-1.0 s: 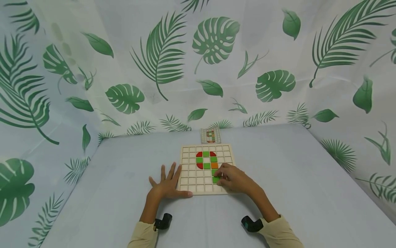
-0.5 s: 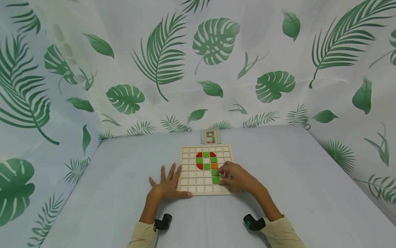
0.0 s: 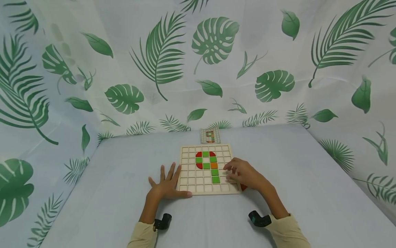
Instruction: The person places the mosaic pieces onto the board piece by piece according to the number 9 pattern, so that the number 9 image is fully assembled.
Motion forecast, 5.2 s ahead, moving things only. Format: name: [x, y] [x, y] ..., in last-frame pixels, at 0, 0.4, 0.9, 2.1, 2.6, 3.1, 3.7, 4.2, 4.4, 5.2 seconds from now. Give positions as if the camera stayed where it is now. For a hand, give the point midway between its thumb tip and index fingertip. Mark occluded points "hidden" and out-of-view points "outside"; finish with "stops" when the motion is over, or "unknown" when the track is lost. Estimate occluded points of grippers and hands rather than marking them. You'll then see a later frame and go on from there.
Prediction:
red quarter-circle mosaic tile: hidden [253, 186] [253, 186] [253, 180] [253, 179] [251, 178] [251, 178] [246, 176] [243, 176] [230, 179]
right hand: [231, 174] [239, 172] [247, 175] [257, 180] [256, 181] [255, 180] [255, 179] [250, 178] [248, 178] [234, 180]

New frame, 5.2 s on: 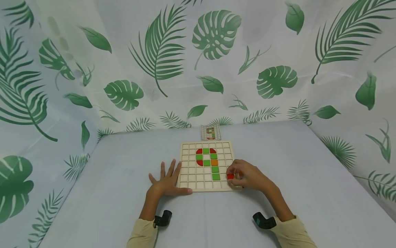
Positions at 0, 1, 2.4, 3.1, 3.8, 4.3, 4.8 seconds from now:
red quarter-circle mosaic tile: [230, 176] [219, 182] [217, 183] stops
right hand: [235, 178] [222, 184] [220, 184] [221, 184] [221, 184] [223, 180] [230, 175]

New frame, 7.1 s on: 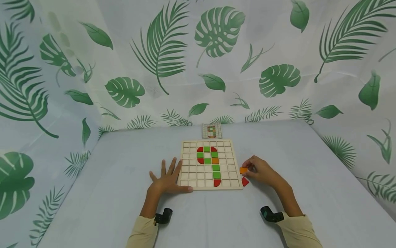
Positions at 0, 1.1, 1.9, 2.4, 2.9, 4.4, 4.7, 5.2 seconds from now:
orange square mosaic tile: [244, 170] [244, 169] [242, 166] [236, 168] [230, 169] [212, 178] [210, 181] [210, 182]
right hand: [250, 171] [250, 170] [247, 167] [241, 169] [235, 170] [217, 179] [216, 182] [215, 184]

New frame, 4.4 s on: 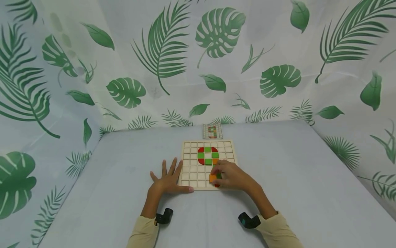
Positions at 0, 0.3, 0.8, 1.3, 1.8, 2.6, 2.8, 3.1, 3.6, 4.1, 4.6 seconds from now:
right hand: [218, 179] [217, 182] [216, 184] [216, 184] [216, 184] [217, 183] [217, 182] [219, 180] [226, 173] [236, 174] [247, 176]

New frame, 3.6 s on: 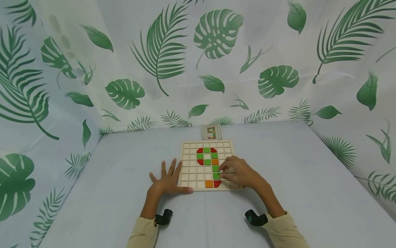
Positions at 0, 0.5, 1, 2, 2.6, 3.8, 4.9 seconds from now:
red quarter-circle mosaic tile: hidden [245, 184] [245, 184] [245, 176] [244, 174] [244, 174] [227, 174]
right hand: [225, 174] [235, 174] [246, 176] [250, 176] [252, 175] [252, 175] [235, 174]

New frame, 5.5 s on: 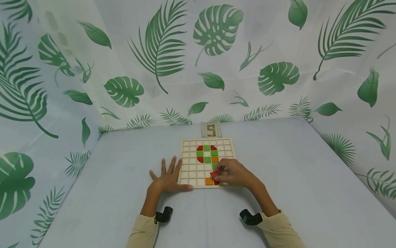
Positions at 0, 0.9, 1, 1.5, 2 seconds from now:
red quarter-circle mosaic tile: [214, 175] [201, 180] stops
right hand: [221, 176] [209, 180] stops

